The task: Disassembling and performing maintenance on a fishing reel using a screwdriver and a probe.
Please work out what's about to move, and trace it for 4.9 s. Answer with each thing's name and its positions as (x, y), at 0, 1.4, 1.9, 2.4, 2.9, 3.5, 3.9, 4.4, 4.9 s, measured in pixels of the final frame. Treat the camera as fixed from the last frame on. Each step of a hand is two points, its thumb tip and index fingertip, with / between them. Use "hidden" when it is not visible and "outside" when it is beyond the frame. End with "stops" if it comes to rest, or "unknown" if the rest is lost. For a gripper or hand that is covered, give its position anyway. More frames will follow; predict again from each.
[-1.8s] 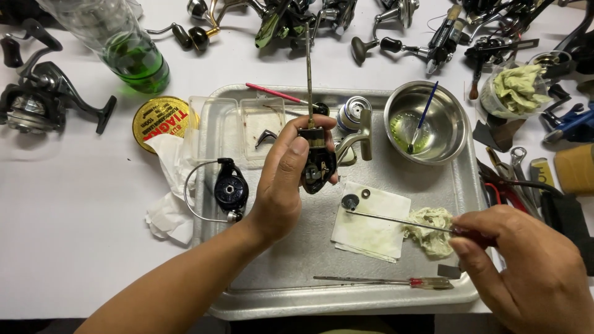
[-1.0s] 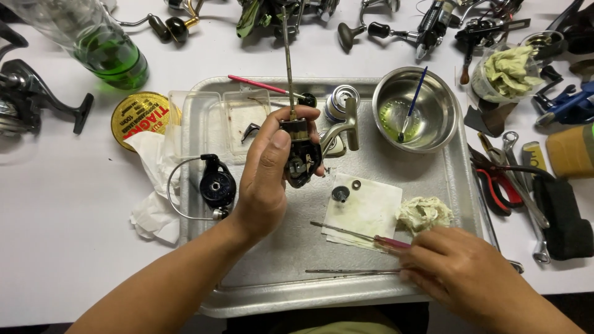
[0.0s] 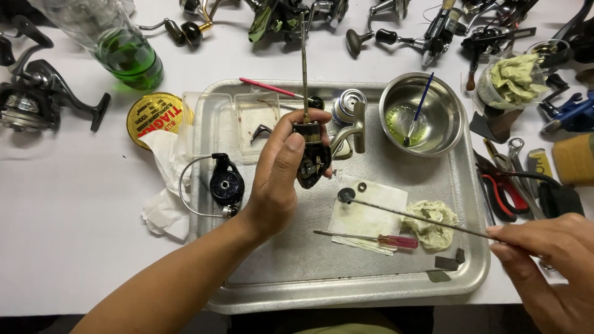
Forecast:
fishing reel body with shaft: (313, 158) (318, 162) (318, 162) (319, 162) (321, 163) (327, 162) (329, 162) stops
long thin screwdriver probe: (445, 225) (423, 203) (426, 202) (430, 201) (429, 199) (430, 204) (429, 205) (429, 204) (433, 202)
left hand: (301, 139)/(328, 120) (309, 146)/(336, 127) (309, 146)/(336, 128) (309, 145)/(337, 127) (312, 148)/(340, 128) (319, 154)/(346, 134) (324, 155)/(348, 132) stops
right hand: (496, 249)/(492, 228) (471, 223)/(470, 206) (473, 221)/(474, 205) (478, 222)/(481, 204) (472, 213)/(473, 201) (477, 217)/(477, 202) (471, 220)/(471, 206) (475, 225)/(479, 213) (475, 226)/(482, 210)

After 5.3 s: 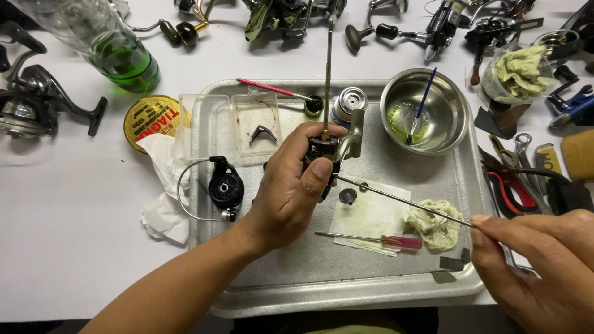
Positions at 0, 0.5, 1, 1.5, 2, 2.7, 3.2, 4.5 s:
fishing reel body with shaft: (325, 160) (324, 157) (304, 152) (245, 145) (250, 151) (255, 154) (301, 154) (323, 161)
long thin screwdriver probe: (431, 211) (435, 209) (425, 192) (337, 178) (310, 183) (315, 174) (403, 121) (371, 118)
left hand: (322, 161)/(341, 132) (322, 159)/(340, 132) (302, 149)/(315, 117) (244, 153)/(232, 109) (255, 167)/(245, 115) (256, 171)/(248, 117) (301, 159)/(307, 121) (320, 157)/(337, 133)
right hand: (474, 230)/(479, 216) (481, 231)/(486, 213) (459, 214)/(454, 204) (340, 212)/(334, 203) (302, 210)/(312, 202) (313, 208)/(324, 203) (383, 184)/(386, 184) (338, 169)/(343, 167)

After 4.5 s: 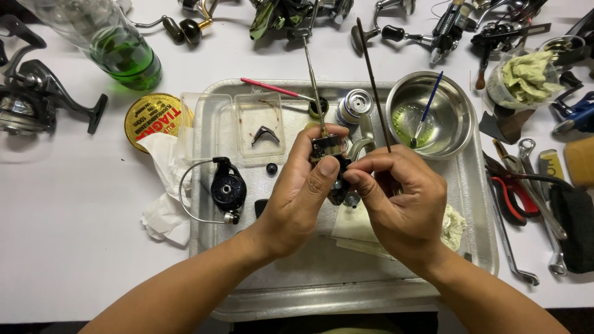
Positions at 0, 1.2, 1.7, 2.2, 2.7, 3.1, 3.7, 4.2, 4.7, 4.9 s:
long thin screwdriver probe: (381, 121) (376, 121) (374, 126) (374, 138) (375, 135) (390, 117) (378, 125) stops
left hand: (332, 160)/(346, 135) (334, 160)/(348, 136) (335, 159)/(346, 135) (330, 157)/(343, 132) (330, 157)/(348, 135) (330, 157)/(347, 133) (340, 170)/(353, 140) (337, 163)/(353, 138) (344, 170)/(345, 127) (340, 166)/(341, 119)
right hand: (347, 172)/(351, 170) (346, 168)/(352, 170) (343, 175)/(355, 176) (352, 179)/(350, 176) (354, 183)/(349, 173) (379, 170)/(372, 168) (353, 175)/(354, 173) (357, 179)/(355, 173) (355, 180)/(358, 168) (356, 178)/(360, 165)

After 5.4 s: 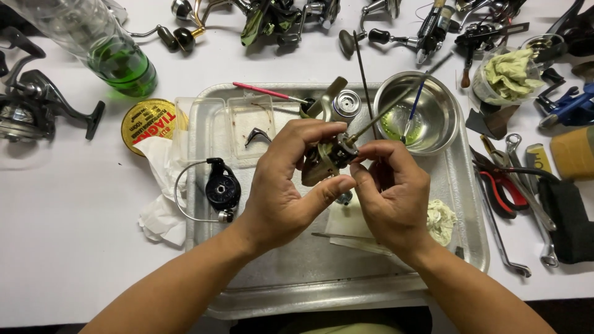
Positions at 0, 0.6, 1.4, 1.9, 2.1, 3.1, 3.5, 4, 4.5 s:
fishing reel body with shaft: (328, 156) (318, 143) (327, 162) (277, 132) (242, 136) (247, 134) (311, 144) (323, 153) (330, 157)
long thin screwdriver probe: (370, 113) (374, 113) (360, 122) (348, 130) (320, 136) (356, 111) (398, 97) (386, 101) (368, 119)
left hand: (350, 179)/(343, 128) (320, 157)/(324, 114) (349, 180)/(343, 132) (277, 142)/(289, 115) (222, 136)/(237, 107) (235, 141)/(246, 109) (306, 147)/(318, 120) (317, 150)/(334, 129) (334, 164)/(343, 137)
right hand: (357, 164)/(358, 153) (348, 169)/(354, 161) (349, 170)/(349, 166) (334, 177)/(331, 170) (315, 188)/(313, 175) (345, 158)/(352, 158) (368, 157)/(373, 156) (355, 166)/(357, 163) (345, 185)/(373, 176)

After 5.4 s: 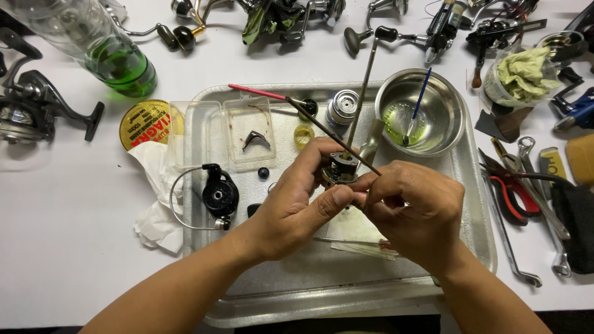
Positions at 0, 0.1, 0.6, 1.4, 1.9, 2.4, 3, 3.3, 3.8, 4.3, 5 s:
long thin screwdriver probe: (353, 153) (350, 155) (345, 164) (364, 140) (350, 154) (343, 166) (343, 167) (372, 134) (378, 123) (376, 124) (362, 129)
left hand: (349, 190)/(354, 156) (352, 193)/(355, 156) (349, 192)/(352, 152) (337, 176)/(346, 149) (346, 189)/(352, 159) (348, 192)/(348, 155) (350, 196)/(354, 161) (349, 194)/(352, 163) (348, 198)/(355, 161) (344, 191)/(346, 160) (339, 182)/(336, 156)
right hand: (345, 192)/(375, 207) (348, 191)/(373, 206) (348, 192)/(369, 207) (349, 189)/(377, 197) (349, 196)/(373, 202) (351, 196)/(368, 207) (354, 189)/(374, 208) (347, 193)/(371, 199) (347, 192)/(363, 193) (346, 187)/(356, 183) (347, 186)/(351, 180)

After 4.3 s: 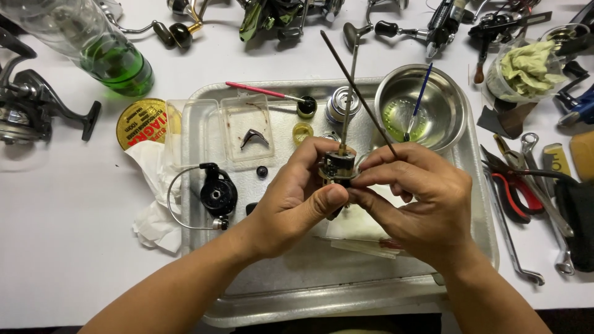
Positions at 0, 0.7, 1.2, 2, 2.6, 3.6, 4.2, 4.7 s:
fishing reel body with shaft: (338, 173) (333, 169) (333, 170) (327, 166) (324, 163) (326, 165) (341, 183) (332, 172)
long thin screwdriver probe: (375, 122) (360, 127) (349, 133) (345, 139) (353, 146) (377, 114) (356, 132) (347, 128)
left hand: (342, 190)/(344, 158) (337, 181)/(334, 154) (336, 184)/(336, 152) (336, 178)/(334, 154) (323, 167)/(328, 146) (331, 178)/(329, 150) (362, 212)/(349, 157) (340, 191)/(335, 153)
right hand: (345, 186)/(355, 182) (346, 185)/(350, 179) (347, 185)/(352, 181) (344, 182)/(350, 181) (341, 185)/(346, 181) (366, 170)/(367, 164) (358, 173)/(341, 156) (351, 176)/(331, 170)

